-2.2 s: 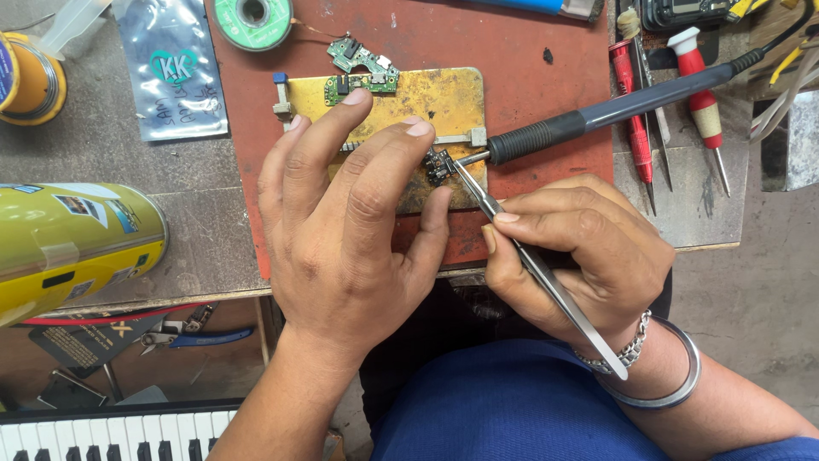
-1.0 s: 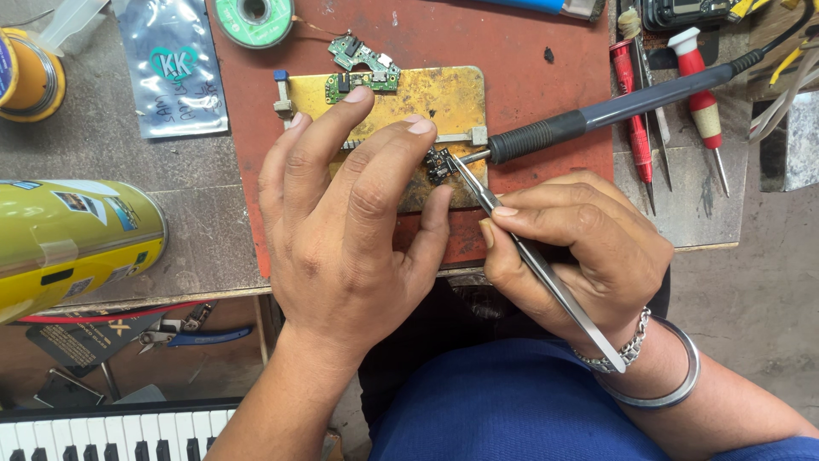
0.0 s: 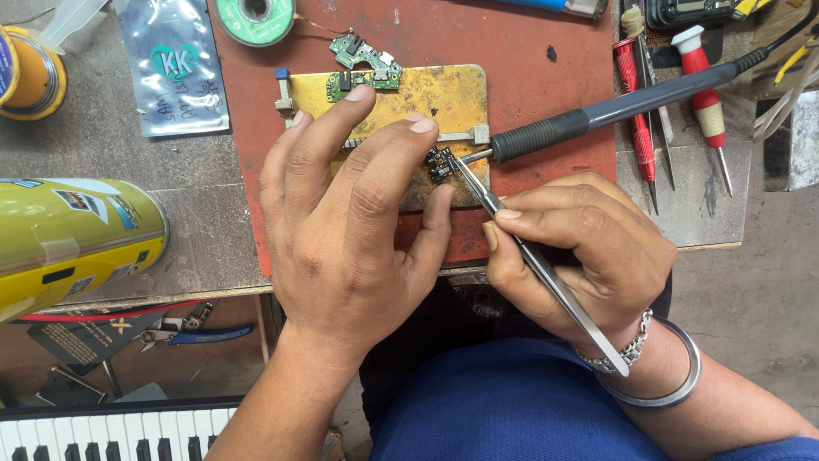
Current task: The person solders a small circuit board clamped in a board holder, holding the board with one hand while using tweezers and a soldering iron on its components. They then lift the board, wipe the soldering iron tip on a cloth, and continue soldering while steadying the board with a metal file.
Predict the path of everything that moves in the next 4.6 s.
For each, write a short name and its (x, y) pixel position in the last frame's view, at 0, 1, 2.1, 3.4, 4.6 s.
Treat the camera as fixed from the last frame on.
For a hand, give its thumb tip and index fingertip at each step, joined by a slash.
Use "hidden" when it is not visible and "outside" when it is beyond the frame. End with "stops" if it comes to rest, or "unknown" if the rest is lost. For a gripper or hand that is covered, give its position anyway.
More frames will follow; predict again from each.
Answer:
metal tweezers: hidden (535, 265) (528, 236) (512, 214) (515, 199)

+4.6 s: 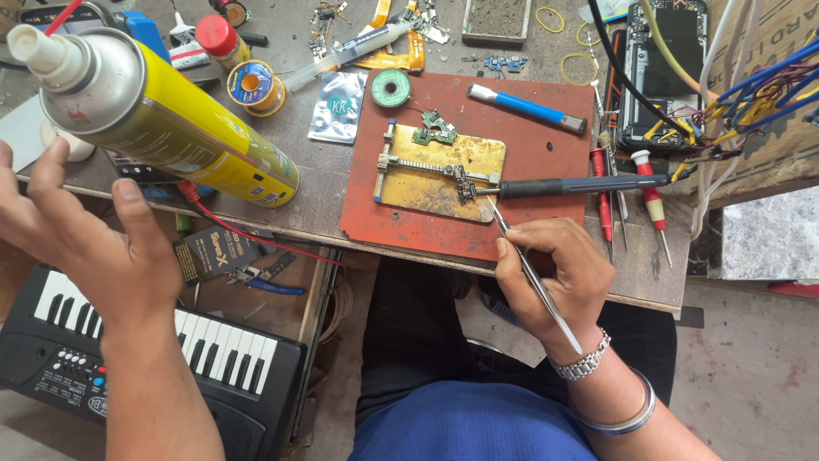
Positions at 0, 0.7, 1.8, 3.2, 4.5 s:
metal tweezers: (532, 275) (534, 272) (541, 260) (554, 247) (567, 255)
left hand: (129, 187)/(59, 152) (175, 207)/(132, 182) (354, 220)/(333, 207) (489, 192)/(481, 143) (499, 201)/(496, 159)
right hand: (505, 240)/(516, 238) (508, 237)/(520, 234) (516, 231)/(530, 223) (531, 219)/(545, 212) (547, 228)/(563, 218)

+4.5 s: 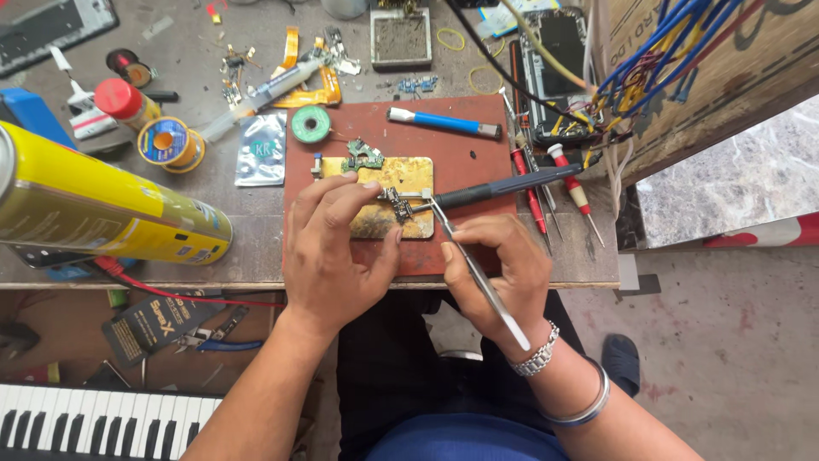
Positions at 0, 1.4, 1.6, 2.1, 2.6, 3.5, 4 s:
metal tweezers: (479, 273) (505, 290) (513, 283) (500, 280) (499, 280) (501, 293) (498, 295)
left hand: (396, 226)/(372, 183) (412, 243)/(394, 189) (413, 242)/(396, 188) (415, 244)/(395, 196) (414, 246)/(395, 198) stops
right hand: (452, 246)/(465, 234) (468, 266)/(481, 248) (470, 266)/(480, 248) (461, 256)/(469, 243) (459, 255)/(466, 242) (463, 264)/(470, 256) (458, 266)/(467, 260)

